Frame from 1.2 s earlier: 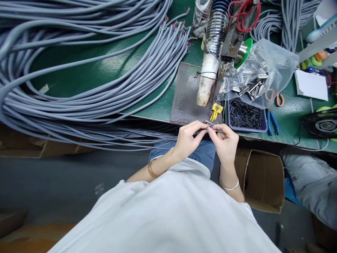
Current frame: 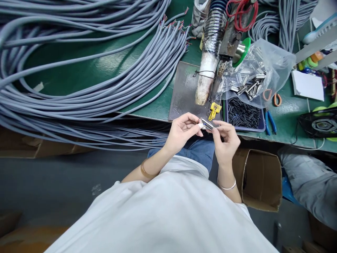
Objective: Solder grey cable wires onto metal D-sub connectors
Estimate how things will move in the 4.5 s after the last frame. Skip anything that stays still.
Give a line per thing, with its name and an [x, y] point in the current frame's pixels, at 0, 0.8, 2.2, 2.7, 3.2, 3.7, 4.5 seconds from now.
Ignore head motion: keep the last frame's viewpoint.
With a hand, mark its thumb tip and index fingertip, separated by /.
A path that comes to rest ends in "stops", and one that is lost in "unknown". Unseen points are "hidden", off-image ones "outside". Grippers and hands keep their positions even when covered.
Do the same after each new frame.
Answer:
metal D-sub connector: [207, 124] [209, 114] [209, 112] [208, 114] [209, 111] [208, 116] [212, 131]
grey cable with coloured wire ends: [197, 125] [197, 119] [197, 119] [196, 120] [197, 119] [196, 123] [201, 134]
left hand: [203, 126]/[198, 124] [209, 114]/[200, 118] [207, 114]/[203, 117] [205, 117]/[201, 119] [205, 114]/[203, 116] [205, 120]/[203, 121] [207, 135]/[208, 135]
right hand: [215, 129]/[216, 130] [212, 122]/[212, 123] [211, 119]/[211, 119] [210, 122]/[210, 124] [210, 118]/[211, 120] [211, 124]/[210, 125] [215, 133]/[213, 134]

